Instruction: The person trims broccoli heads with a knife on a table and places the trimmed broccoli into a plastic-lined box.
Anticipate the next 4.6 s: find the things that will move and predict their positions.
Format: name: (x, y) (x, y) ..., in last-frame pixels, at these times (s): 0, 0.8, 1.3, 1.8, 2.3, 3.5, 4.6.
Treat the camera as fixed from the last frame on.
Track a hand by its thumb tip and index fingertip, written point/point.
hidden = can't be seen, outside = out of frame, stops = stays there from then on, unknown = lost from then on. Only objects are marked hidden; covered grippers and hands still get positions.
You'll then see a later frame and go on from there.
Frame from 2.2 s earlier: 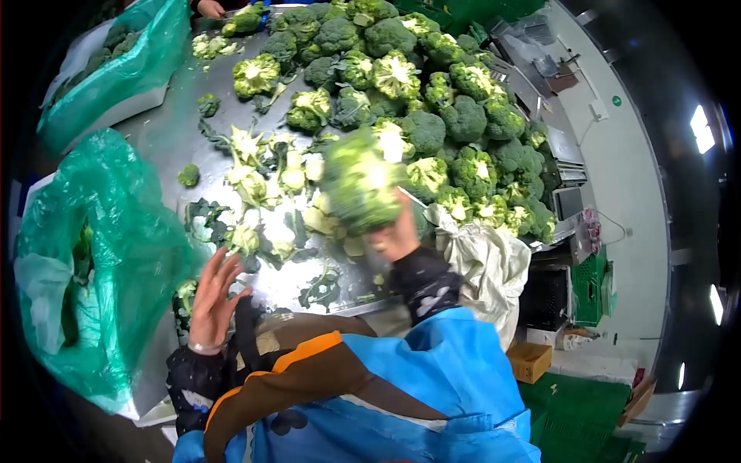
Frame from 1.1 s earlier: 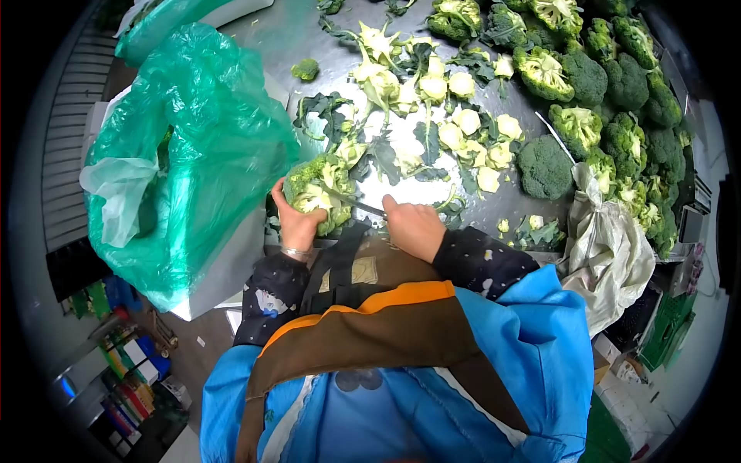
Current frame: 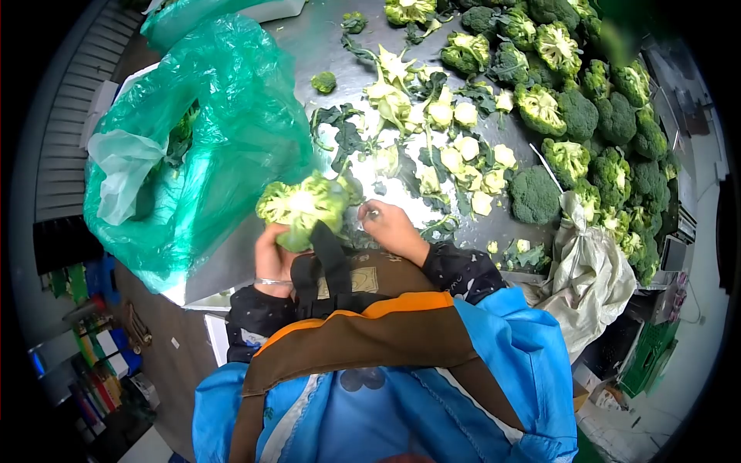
knife: (368, 208) (568, 180) (650, 173) (574, 113) (511, 154) (389, 181) (395, 216)
broccoli head: (303, 211) (688, 136) (683, 126) hidden hidden hidden hidden
broccoli head: hidden hidden hidden hidden (207, 154) (252, 138) (338, 189)
small broccoli floret: (324, 82) (324, 82) (326, 78) (342, 90) (346, 75) hidden hidden
left hand: (289, 232)/(300, 207) (362, 153)/(350, 127) (332, 104)/(331, 85) (346, 128)/(344, 85) (367, 111)/(358, 77) (244, 147)/(231, 122) (361, 208)/(312, 193)
right hand: (365, 226)/(362, 212) (699, 168)/(691, 159) (635, 169)/(633, 165) (550, 136)/(548, 130) (494, 176)/(492, 170) (371, 213)/(376, 203) (411, 235)/(408, 222)

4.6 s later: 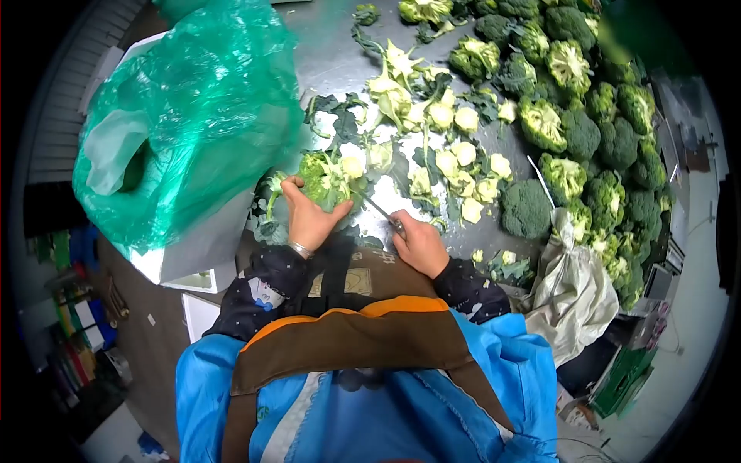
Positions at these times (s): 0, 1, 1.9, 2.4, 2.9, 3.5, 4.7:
knife: (382, 213) hidden (382, 246) (410, 227) (440, 202) (397, 243) (419, 233)
broccoli head: (328, 179) (356, 176) (340, 222) (330, 222) (329, 219) (363, 223) (382, 215)
left hand: (348, 202)/(301, 180) (365, 201)/(325, 171) (313, 246)/(334, 182) (304, 242)/(322, 183) (296, 238)/(325, 181) (340, 233)/(379, 180) (378, 243)/(374, 187)
right hand: (397, 235)/(395, 221) (394, 194)/(396, 181) (420, 258)/(413, 250) (421, 251)/(418, 228) (422, 221)/(427, 192) (435, 246)/(435, 241) (456, 246)/(448, 239)

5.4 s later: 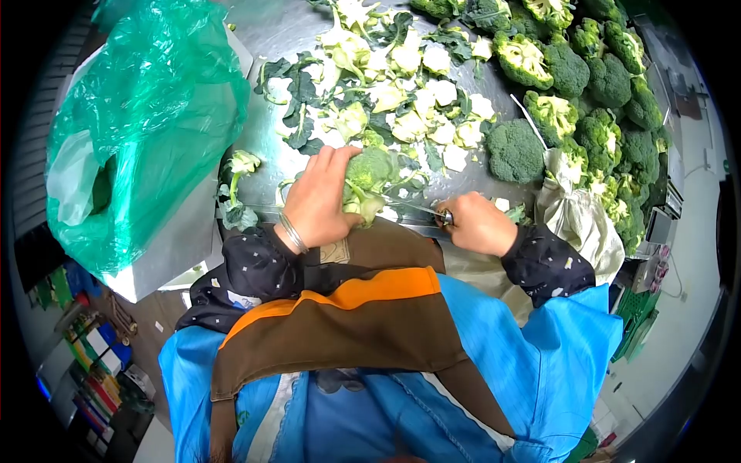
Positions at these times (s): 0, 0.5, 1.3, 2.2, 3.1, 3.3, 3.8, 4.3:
knife: (419, 210) (374, 185) (387, 119) (389, 124) (377, 223) (450, 190) (350, 211) (417, 167)
broccoli head: (368, 182) (337, 182) (334, 169) (331, 155) (314, 207) (300, 212) (298, 195) (301, 181)
left hand: (356, 214)/(359, 152) (346, 202)/(311, 152) (326, 205)/(301, 142) (341, 198)/(315, 214) (312, 232)/(291, 172) (295, 235)/(266, 177) (293, 206)/(269, 167) (270, 180)/(270, 160)
right hand: (450, 228)/(440, 218) (412, 207)/(407, 193) (365, 179)/(360, 139) (339, 169)/(360, 134) (420, 233)/(413, 224) (453, 203)/(450, 196) (397, 209)/(396, 209) (404, 173)/(407, 148)

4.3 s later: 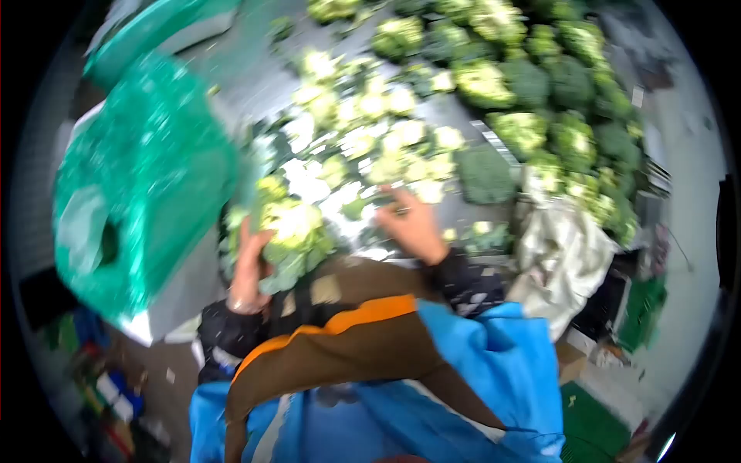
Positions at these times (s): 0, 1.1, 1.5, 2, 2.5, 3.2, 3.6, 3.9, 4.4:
knife: (391, 206) hidden hidden hidden (392, 194) (354, 244) (358, 242) (312, 211) (370, 221)
leafy broccoli head: hidden hidden hidden hidden (125, 199) (140, 221) (111, 214) (106, 238) (281, 208)
left hand: (263, 233)/(261, 214) (281, 277)/(277, 250) (107, 325)/(106, 284) (117, 180)/(94, 171) (108, 197)/(94, 171) (127, 226)/(119, 201) (97, 223)/(93, 177) (77, 274)/(75, 223) (299, 219)/(245, 198)
right hand: (380, 214)/(380, 191) (609, 185)/(616, 186) (577, 122)/(576, 120) (429, 206)/(430, 203) (385, 231)/(388, 226) (341, 250)/(343, 242) (348, 248)/(348, 236) (315, 228)/(311, 206) (377, 240)/(376, 225)

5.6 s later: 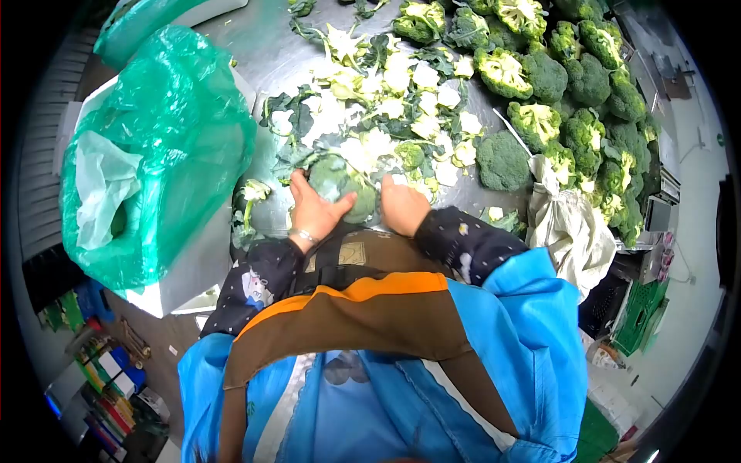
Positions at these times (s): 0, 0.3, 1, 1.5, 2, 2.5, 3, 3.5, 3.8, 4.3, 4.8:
knife: (371, 174) (381, 167) (409, 150) (360, 104) (376, 192) (365, 190) (370, 199) (409, 146) (378, 131) (373, 183) (386, 203)
leafy broccoli head: (340, 188) (347, 189) (302, 194) (315, 183) (315, 168) (322, 163) (324, 166) (308, 170) (326, 175) (327, 165) (330, 162)
left hand: (352, 196)/(303, 170) (355, 200)/(312, 178) (283, 232)/(259, 176) (309, 194)/(299, 141) (324, 179)/(292, 143) (327, 175)/(295, 141) (331, 183)/(299, 145) (287, 173)/(285, 156) (277, 180)/(285, 156) (328, 170)/(310, 140) (330, 175)/(309, 140)
right hand: (388, 200)/(388, 188) (395, 205)/(397, 195) (399, 194)/(400, 181) (353, 162)/(349, 128) (390, 212)/(387, 208) (390, 211)/(391, 205) (391, 218)/(391, 210) (400, 180)/(400, 173) (360, 180)/(361, 146) (407, 205)/(394, 187) (400, 219)/(395, 214)

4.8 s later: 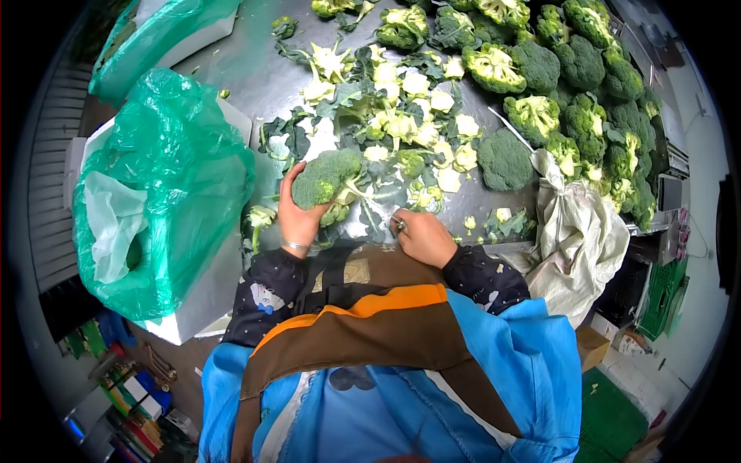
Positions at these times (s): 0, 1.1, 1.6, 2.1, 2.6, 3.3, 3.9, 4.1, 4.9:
knife: (388, 218) (392, 211) (520, 172) (653, 138) (673, 131) (626, 122) (537, 119) (480, 136) (404, 137)
leafy broccoli head: (328, 183) (328, 196) (347, 194) (618, 97) (666, 96) hidden hidden hidden hidden
translucent white sheet: (113, 222) (113, 222) (113, 222) (113, 222) (113, 222) (113, 222) (130, 201) (147, 225) (124, 220)
left hand: (330, 196)/(305, 164) (329, 201)/(302, 185) (321, 218)/(307, 173) (305, 227)/(308, 213) (315, 233)/(312, 221) (313, 285)/(312, 241) (124, 230)/(115, 229) (153, 258)/(162, 231) (179, 256)/(172, 226)
right hand: (404, 232)/(399, 228) (395, 222)/(390, 210) (406, 181)/(382, 177) (647, 138)/(623, 126) (672, 120)/(664, 113) (612, 74)/(612, 71) (508, 141)/(511, 136) (470, 144)/(481, 139) (390, 178)/(395, 167)

